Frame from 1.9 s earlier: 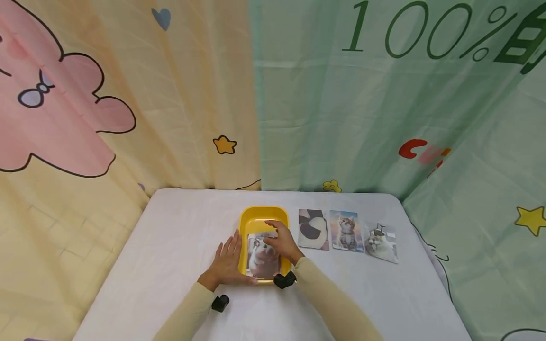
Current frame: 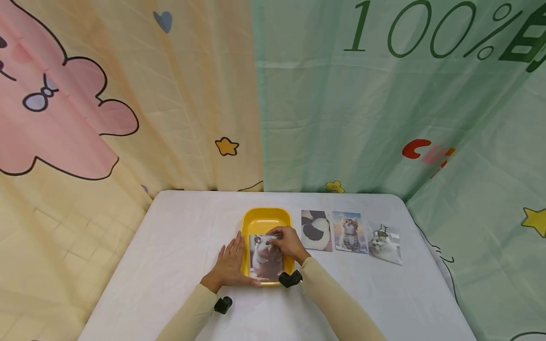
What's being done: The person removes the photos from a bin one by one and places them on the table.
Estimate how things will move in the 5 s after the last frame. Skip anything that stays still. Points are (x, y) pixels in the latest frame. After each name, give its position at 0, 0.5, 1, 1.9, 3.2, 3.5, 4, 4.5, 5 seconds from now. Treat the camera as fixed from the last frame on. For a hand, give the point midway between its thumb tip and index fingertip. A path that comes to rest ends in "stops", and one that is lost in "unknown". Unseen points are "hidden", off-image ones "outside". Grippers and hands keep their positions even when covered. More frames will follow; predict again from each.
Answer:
white hamster photo: (266, 258) (274, 252) (292, 238) (318, 264) (317, 273) stops
right hand: (266, 240) (276, 233) (299, 218) (321, 244) (310, 247) (288, 236) (262, 235) (258, 245) (261, 242)

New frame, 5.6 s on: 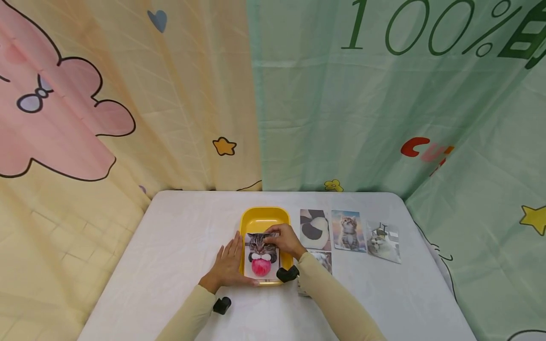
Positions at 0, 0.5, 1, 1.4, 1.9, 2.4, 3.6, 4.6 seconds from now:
tabby cat with pink ball photo: (262, 256) (264, 254) (274, 245) (287, 239) (312, 247) (340, 257) (352, 277) (350, 277)
right hand: (261, 239) (265, 235) (281, 226) (295, 219) (318, 226) (345, 235) (361, 255) (310, 234)

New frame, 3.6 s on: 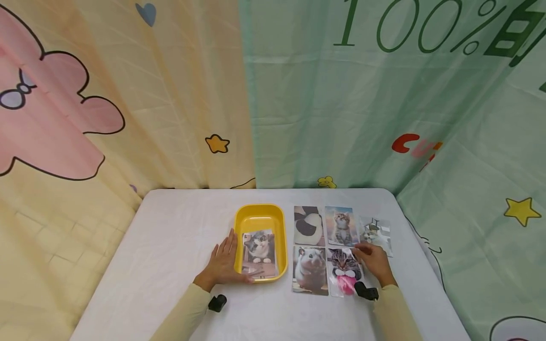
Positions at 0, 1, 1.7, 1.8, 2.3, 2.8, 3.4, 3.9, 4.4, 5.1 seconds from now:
gray and white kitten photo: (258, 254) (258, 254) (258, 254) (258, 254) (258, 254) (258, 254) (259, 254) (258, 255) (258, 255) (274, 241)
right hand: (355, 250) (304, 230) (265, 229) (262, 229) (253, 240) (252, 247) (251, 244) (255, 237) (256, 239) (279, 222)

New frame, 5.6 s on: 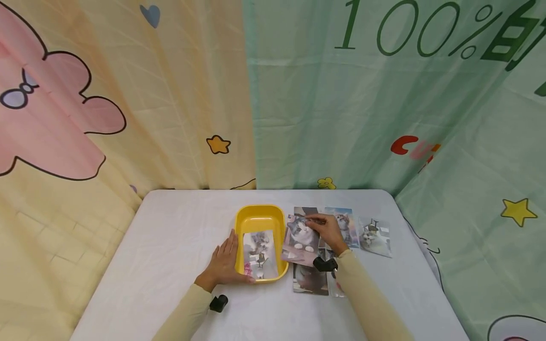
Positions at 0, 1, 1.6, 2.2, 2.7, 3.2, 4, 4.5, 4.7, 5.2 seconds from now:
gray and white kitten photo: (301, 240) (372, 267) (383, 279) stops
right hand: (304, 221) (374, 248) (381, 262) (384, 255) (343, 238) (309, 229) (265, 229) (255, 234) (254, 238) (255, 240)

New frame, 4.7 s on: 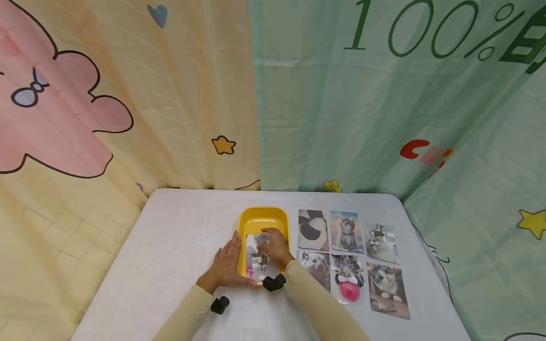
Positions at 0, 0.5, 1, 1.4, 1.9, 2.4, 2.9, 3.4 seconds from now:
pale cat photo with pink corner: (262, 259) (260, 259) (258, 257) (261, 255) (271, 249) (281, 245) (316, 246) (368, 260)
right hand: (257, 240) (258, 242) (259, 236) (265, 234) (279, 228) (292, 225) (326, 226) (374, 238)

